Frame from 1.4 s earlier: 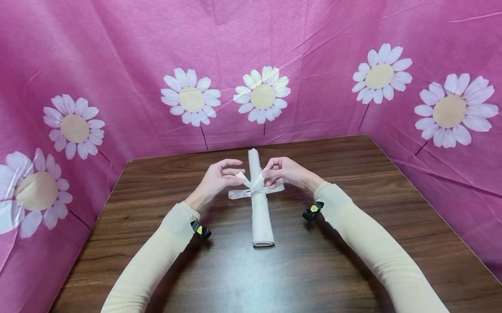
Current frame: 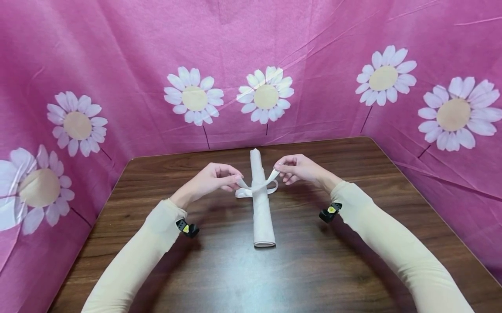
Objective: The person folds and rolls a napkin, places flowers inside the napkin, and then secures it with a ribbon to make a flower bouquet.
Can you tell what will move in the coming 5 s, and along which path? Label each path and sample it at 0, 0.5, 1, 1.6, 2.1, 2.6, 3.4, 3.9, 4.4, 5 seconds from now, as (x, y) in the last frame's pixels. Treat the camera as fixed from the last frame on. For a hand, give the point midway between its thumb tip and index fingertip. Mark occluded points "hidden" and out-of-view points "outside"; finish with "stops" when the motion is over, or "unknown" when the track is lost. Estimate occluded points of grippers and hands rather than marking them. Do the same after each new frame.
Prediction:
left hand: (245, 180) (243, 200) (243, 219) (239, 227) (239, 231) (249, 207) (257, 202) (257, 207) (257, 207) (258, 201)
right hand: (280, 169) (282, 168) (286, 177) (289, 177) (291, 176) (292, 175) (293, 175) stops

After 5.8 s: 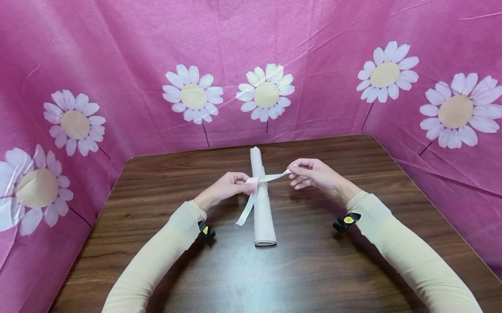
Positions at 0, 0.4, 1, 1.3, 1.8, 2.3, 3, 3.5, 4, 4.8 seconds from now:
white ribbon: (260, 180) (260, 177) (261, 174) (261, 177) (261, 178) (260, 183) (260, 193) (261, 190) (261, 187) (261, 186)
left hand: (258, 189) (257, 182) (261, 177) (261, 176) (254, 170) (251, 169) (252, 194) (246, 191) (232, 193) (220, 181)
right hand: (295, 170) (296, 169) (297, 168) (299, 167) (304, 165) (304, 165) (302, 169) (306, 169) (317, 173) (320, 170)

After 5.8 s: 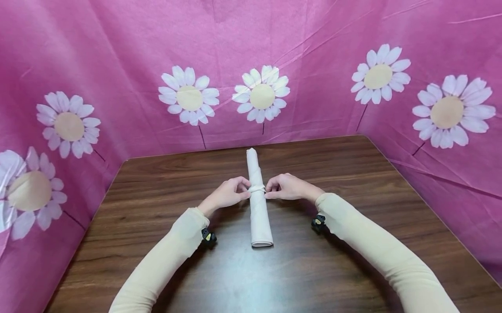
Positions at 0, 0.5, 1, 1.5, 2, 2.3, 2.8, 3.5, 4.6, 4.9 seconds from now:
left hand: (255, 192) (254, 197) (251, 197) (248, 200) (246, 196) (251, 193) (251, 192) (252, 195) (256, 195) (256, 196)
right hand: (272, 197) (275, 194) (275, 193) (284, 191) (283, 191) (270, 192) (275, 195) (276, 198) (271, 195) (272, 195)

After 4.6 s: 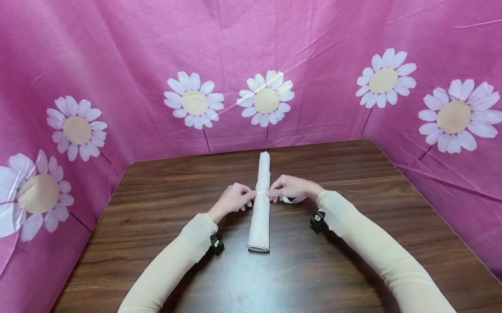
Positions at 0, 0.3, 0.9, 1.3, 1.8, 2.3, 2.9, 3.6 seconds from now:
left hand: (260, 199) (260, 199) (259, 201) (247, 207) (237, 236) (248, 252) (256, 262) (252, 273)
right hand: (275, 199) (276, 199) (278, 198) (288, 195) (301, 205) (288, 226) (288, 229) (294, 247)

